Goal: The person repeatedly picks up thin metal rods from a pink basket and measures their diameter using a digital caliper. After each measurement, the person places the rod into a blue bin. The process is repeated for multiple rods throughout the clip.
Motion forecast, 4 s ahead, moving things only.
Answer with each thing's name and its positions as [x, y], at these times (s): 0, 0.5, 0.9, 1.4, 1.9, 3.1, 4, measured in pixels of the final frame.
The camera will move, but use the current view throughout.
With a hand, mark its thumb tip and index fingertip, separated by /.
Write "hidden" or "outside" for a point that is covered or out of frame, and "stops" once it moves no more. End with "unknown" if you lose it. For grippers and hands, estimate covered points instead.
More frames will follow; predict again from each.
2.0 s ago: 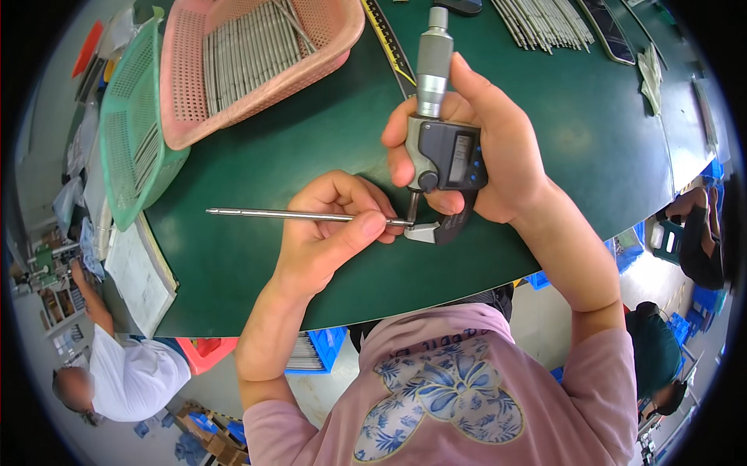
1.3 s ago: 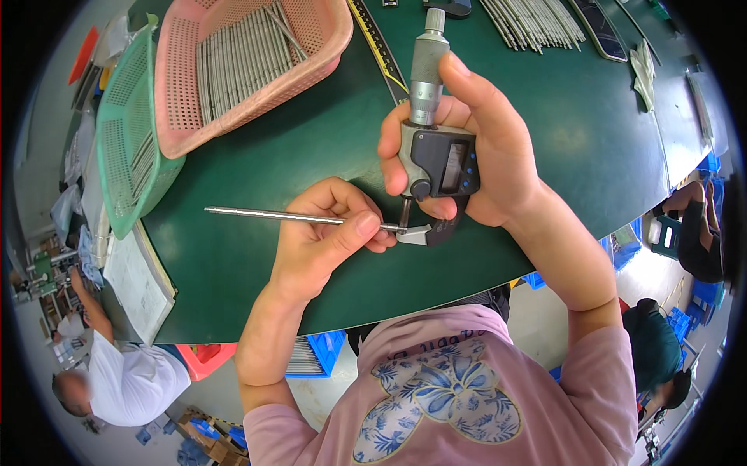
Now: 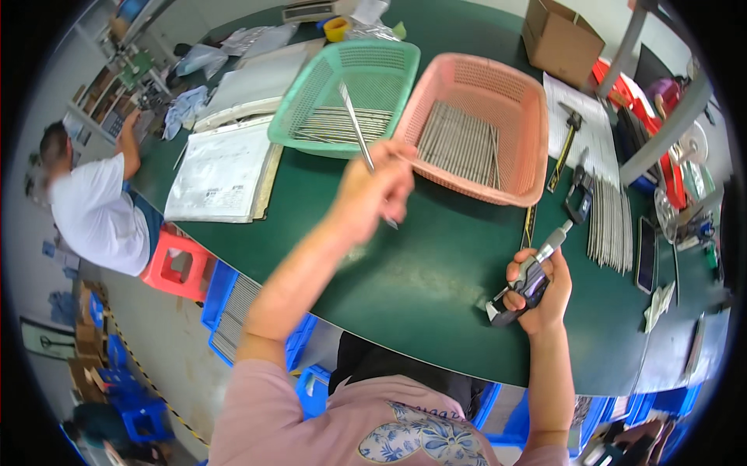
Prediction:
digital micrometer: [529, 277] [532, 283] [522, 287] [507, 283] [497, 275] [543, 282] [542, 283]
thin metal rod: [365, 155] [380, 117] hidden hidden hidden hidden hidden
thin metal rod: [495, 156] hidden hidden hidden hidden [466, 245] [474, 249]
left hand: [406, 163]/[413, 154] [360, 126]/[364, 123] [356, 127]/[355, 120] [491, 149]/[473, 145] [473, 94]/[468, 111] [488, 289]/[487, 278] [482, 287]/[484, 277]
right hand: [561, 246]/[525, 258] [559, 239]/[526, 250] [558, 244]/[522, 255] [538, 251]/[494, 261] [516, 249]/[490, 261] [583, 252]/[535, 261] [588, 251]/[528, 264]

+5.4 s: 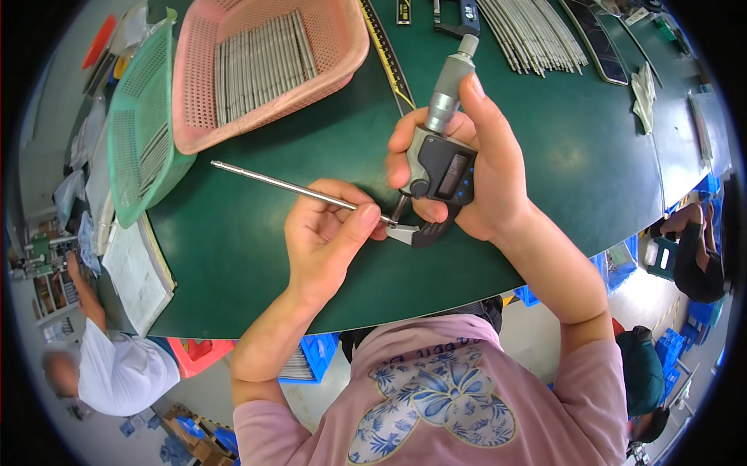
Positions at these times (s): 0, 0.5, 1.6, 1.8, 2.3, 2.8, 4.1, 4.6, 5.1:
digital micrometer: [439, 161] [442, 163] [442, 162] [438, 163] [403, 174] [383, 204] [382, 203] [384, 202] [362, 190]
thin metal rod: [303, 191] [305, 191] [306, 192] [305, 191] [238, 162] [496, 37] [418, 58] [490, 31] hidden
left hand: [370, 208]/[362, 199] [371, 210]/[364, 199] [373, 211]/[367, 199] [364, 209]/[362, 198] [317, 165]/[326, 172] [530, 25]/[514, 46] [422, 52]/[423, 48] [492, 2]/[499, 4] [280, 43]/[256, 51]
right hand: [476, 74]/[402, 148] [476, 77]/[405, 150] [476, 76]/[405, 151] [474, 75]/[400, 147] [431, 98]/[372, 159] [389, 133]/[345, 196] [381, 160]/[345, 193] [381, 158]/[349, 189] [356, 146]/[332, 180]

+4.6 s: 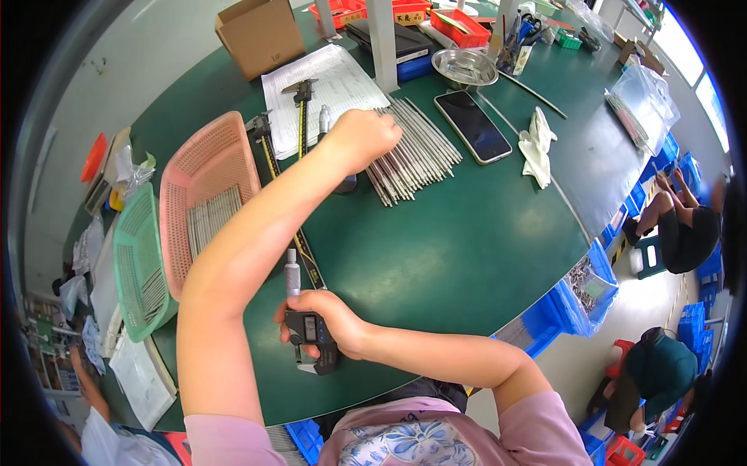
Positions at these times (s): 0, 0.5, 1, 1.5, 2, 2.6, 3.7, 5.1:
digital micrometer: [303, 326] [291, 320] [291, 307] [304, 309] [324, 291] [329, 289] [301, 332] [326, 295]
thin metal rod: hidden hidden hidden [196, 212] [230, 305] [248, 319] [216, 340] [249, 324]
left hand: [373, 140]/[378, 140] [234, 209]/[219, 212] [241, 213]/[226, 215] [193, 202]/[198, 212] [232, 308]/[234, 299] [262, 320]/[262, 311] [208, 338]/[227, 326] [287, 334]/[288, 322]
right hand: [294, 300]/[282, 320] [280, 293]/[272, 315] [281, 281]/[273, 304] [293, 280]/[282, 305] [331, 246]/[303, 282] [341, 231]/[302, 278] [287, 361]/[288, 344] [338, 236]/[299, 285]

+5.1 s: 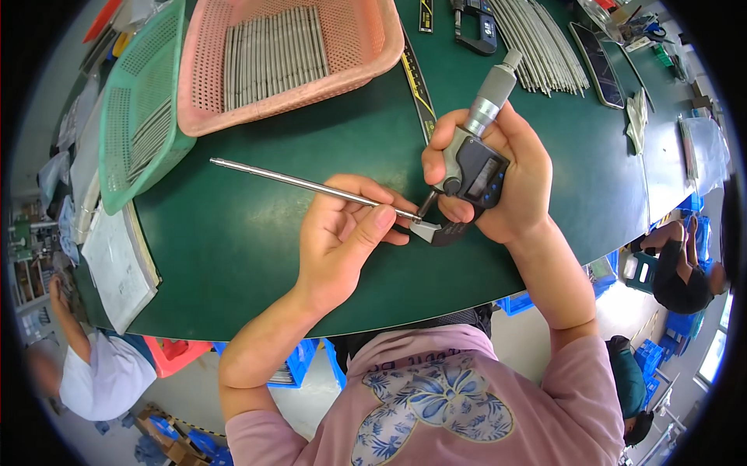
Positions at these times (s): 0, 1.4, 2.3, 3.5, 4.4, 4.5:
digital micrometer: [473, 165] [460, 170] stops
thin metal rod: [317, 188] [321, 186] [324, 199] stops
left hand: [388, 211]/[385, 193] [382, 209]/[375, 199] [391, 223]/[380, 200] [398, 224]/[384, 207] [402, 231]/[392, 212] [401, 232]/[391, 214]
right hand: [509, 96]/[439, 139] [501, 90]/[425, 151] [482, 104]/[426, 146] [484, 96]/[422, 151] [494, 90]/[423, 152] [490, 92]/[423, 147]

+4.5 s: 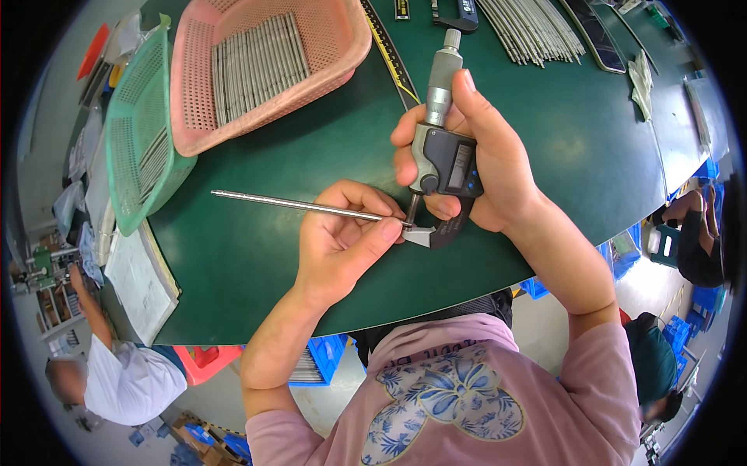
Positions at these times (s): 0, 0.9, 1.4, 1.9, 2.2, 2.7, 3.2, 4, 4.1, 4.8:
thin metal rod: [313, 206] [311, 208] [312, 208] [312, 213] [311, 216] [312, 214] [314, 225] [315, 234] [315, 234] [299, 234]
left hand: [395, 227]/[384, 209] [392, 224]/[379, 208] [390, 222]/[379, 208] [392, 226]/[378, 210] [394, 231]/[379, 214] [396, 227]/[381, 216] [394, 241]/[380, 219] [393, 243]/[377, 218] [393, 244]/[377, 219] [377, 246]/[375, 219]
right hand: [467, 70]/[406, 139] [471, 70]/[406, 138] [469, 69]/[404, 145] [459, 82]/[401, 144] [460, 74]/[403, 149] [456, 77]/[401, 150] [455, 76]/[403, 156] [451, 81]/[398, 151] [453, 80]/[400, 152] [451, 75]/[396, 158]

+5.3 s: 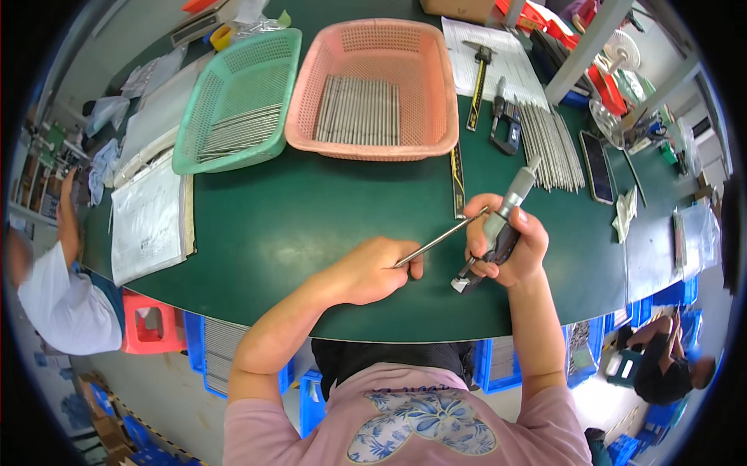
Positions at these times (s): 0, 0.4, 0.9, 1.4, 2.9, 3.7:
digital micrometer: [498, 233] [475, 241] [491, 224] [483, 230] stops
thin metal rod: [441, 238] [382, 210] [373, 221] [380, 229] stops
left hand: [404, 278]/[417, 267] [411, 236]/[415, 201] [413, 236]/[410, 231] [422, 253]/[418, 248] [428, 272]/[424, 256] [428, 267]/[424, 256]
right hand: [526, 208]/[467, 207] [504, 214]/[452, 211] [525, 181]/[473, 201] [512, 183]/[463, 210] [507, 181]/[455, 216] [506, 180]/[457, 215]

